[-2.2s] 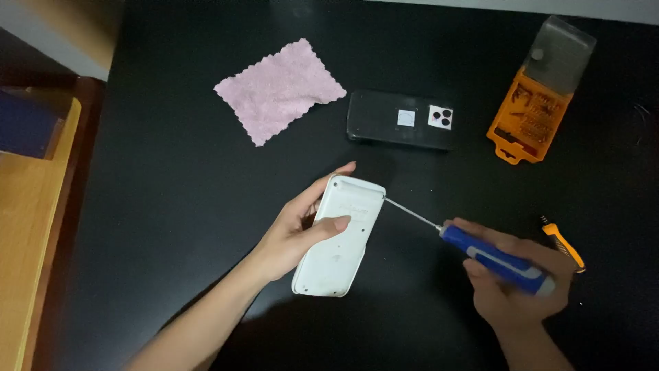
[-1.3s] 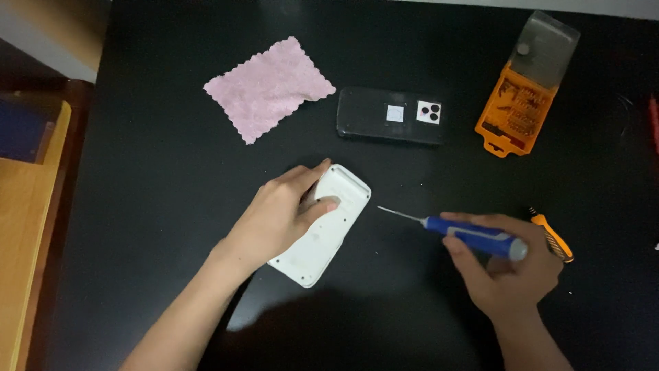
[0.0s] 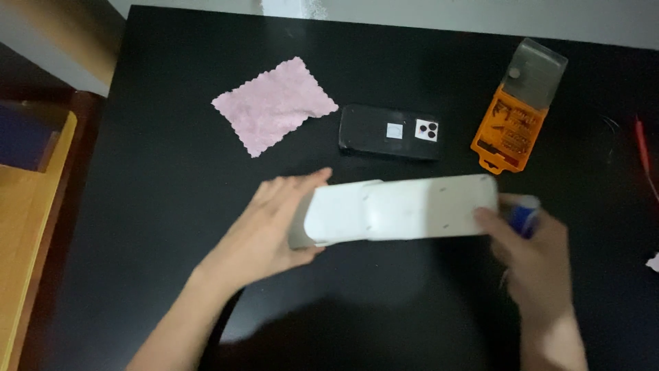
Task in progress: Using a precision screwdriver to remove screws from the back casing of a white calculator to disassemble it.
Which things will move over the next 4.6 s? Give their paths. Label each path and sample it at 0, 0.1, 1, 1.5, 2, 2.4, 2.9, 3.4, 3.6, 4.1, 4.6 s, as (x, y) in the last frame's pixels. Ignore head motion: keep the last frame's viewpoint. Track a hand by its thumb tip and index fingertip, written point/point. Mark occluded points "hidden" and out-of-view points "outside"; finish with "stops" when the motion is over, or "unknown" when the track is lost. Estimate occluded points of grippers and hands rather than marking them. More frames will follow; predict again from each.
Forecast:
white calculator: (430, 207) (447, 198) (360, 247) (357, 221) (358, 221) (361, 232) (359, 228) stops
white calculator cover: (335, 214) (326, 204) (266, 166) stops
blue and gray screwdriver: (520, 225) (540, 220) (423, 251) (490, 232) (499, 237) (491, 240) (464, 250) (461, 254) (462, 251) (462, 254) (445, 268)
left hand: (320, 255)/(327, 174) (307, 244)/(310, 159) (366, 294)/(359, 207) (350, 251)/(361, 194) (388, 280)/(387, 220) (385, 308)/(394, 233) (392, 296)/(397, 239) (392, 292)/(397, 237) stops
right hand: (484, 210)/(489, 200) (500, 205)/(507, 195) (396, 245)/(403, 225) (496, 217)/(474, 202) (536, 230)/(511, 209) (534, 236)/(519, 221) (490, 247)/(479, 232) (474, 254)/(475, 237) (480, 249)/(479, 233) (478, 251)/(479, 235) (435, 280)/(453, 252)

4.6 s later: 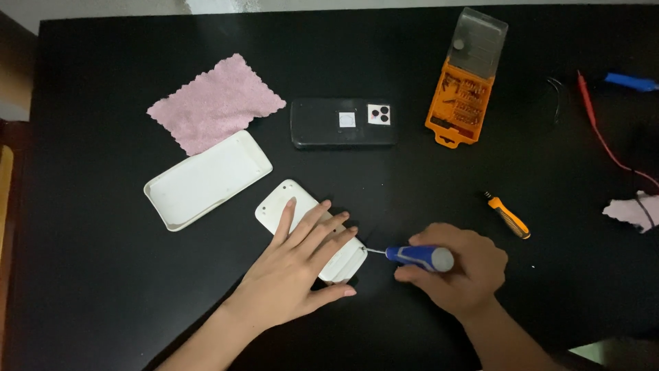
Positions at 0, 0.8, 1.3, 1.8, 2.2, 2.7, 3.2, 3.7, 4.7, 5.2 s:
blue and gray screwdriver: (411, 255) (398, 249) (402, 249) (406, 254) (405, 259) (409, 249) (393, 347) (422, 366) (424, 231) (420, 211)
left hand: (355, 291)/(355, 234) (355, 290)/(354, 230) (358, 291)/(357, 231) (357, 290)/(356, 231) (358, 289)/(357, 230) (359, 290)/(358, 232) (388, 343)/(396, 284) (385, 366)/(410, 347) (354, 277)/(343, 231) (364, 272)/(352, 230)
right hand: (397, 273)/(412, 241) (380, 263)/(391, 222) (404, 265)/(402, 229) (426, 267)/(453, 239) (425, 284)/(423, 262) (458, 241)/(426, 233) (448, 212)/(423, 211) (435, 199)/(408, 198) (400, 234)/(402, 217) (404, 219)/(402, 196)

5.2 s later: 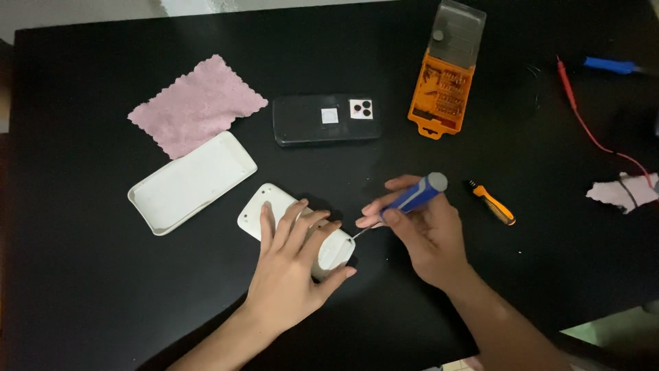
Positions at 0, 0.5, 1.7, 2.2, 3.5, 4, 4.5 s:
blue and gray screwdriver: (404, 203) (402, 201) (384, 229) hidden (383, 229) (390, 231) (392, 225)
left hand: (352, 267)/(338, 226) (355, 265)/(340, 224) (279, 247)/(264, 184) stops
right hand: (387, 212)/(385, 190) (383, 211)/(382, 190) (380, 246)/(392, 208) (397, 257)/(353, 243) (407, 244)/(388, 231) (405, 249)/(382, 223) (411, 236)/(380, 206)

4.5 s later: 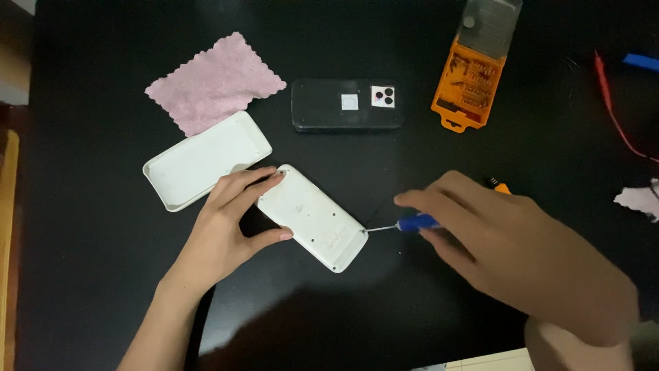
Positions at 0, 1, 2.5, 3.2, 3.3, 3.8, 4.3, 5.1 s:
blue and gray screwdriver: (413, 224) (419, 229) (373, 233) (403, 228) (407, 225) (388, 239) (381, 229) (372, 233)
right hand: (432, 236)/(402, 203) (416, 240)/(440, 231) (417, 243)/(403, 225) (447, 227)/(439, 228) (424, 240)/(436, 225) (371, 245)/(371, 229) (367, 236)/(364, 231) (377, 241)/(363, 234)

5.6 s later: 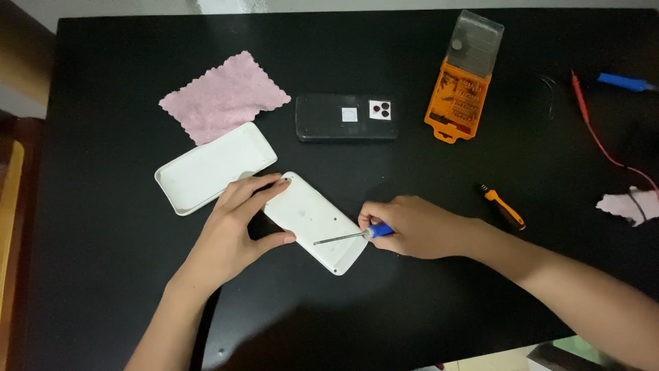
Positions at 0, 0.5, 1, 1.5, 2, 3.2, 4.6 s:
blue and gray screwdriver: (371, 233) (409, 222) (454, 230) (435, 238) (431, 237) (378, 237) (413, 219)
left hand: (291, 241)/(286, 183) (316, 255)/(305, 193) (328, 272)/(325, 209) (328, 271)/(325, 208) (328, 271)/(325, 208) (329, 272)/(326, 208) (327, 252)/(319, 209)
right hand: (372, 242)/(364, 237) (417, 237)/(396, 222) (456, 249)/(455, 236) (434, 254)/(426, 234) (429, 253)/(421, 233) (392, 247)/(442, 238) (416, 233)/(418, 211)

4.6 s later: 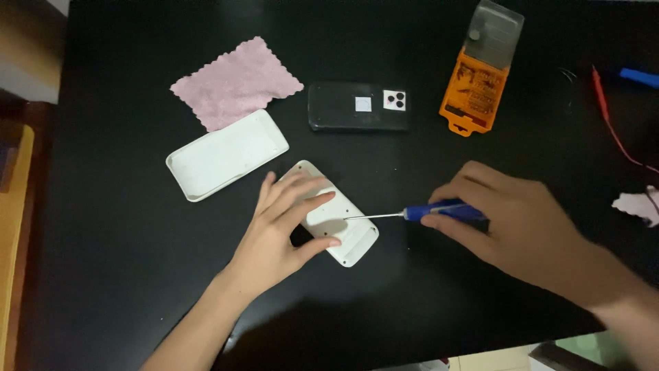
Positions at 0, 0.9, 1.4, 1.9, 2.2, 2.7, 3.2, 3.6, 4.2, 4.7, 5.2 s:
white calculator cover: (228, 156) (228, 156) (228, 156) (237, 186) stops
blue and gray screwdriver: (427, 212) (415, 193) (423, 180) (425, 181) (425, 182) (423, 183) (423, 184) (423, 185) (434, 195) (479, 162) (451, 201)
left hand: (338, 243)/(332, 200) (288, 206)/(289, 194) (257, 189)/(257, 171) (231, 173)/(231, 158) (227, 132)/(224, 122) (221, 127)/(219, 117) (230, 135)/(227, 122) (214, 123)/(224, 115) (316, 238)/(318, 191) (342, 253)/(342, 194) (345, 235)/(325, 185)
right hand: (430, 227)/(433, 204) (428, 195)/(420, 196) (440, 180)/(428, 183) (442, 179)/(428, 186) (441, 182)/(429, 184) (438, 183)/(428, 190) (438, 183)/(427, 187) (439, 183)/(427, 189) (443, 199)/(457, 170) (493, 162)/(551, 114) (457, 211)/(491, 178)

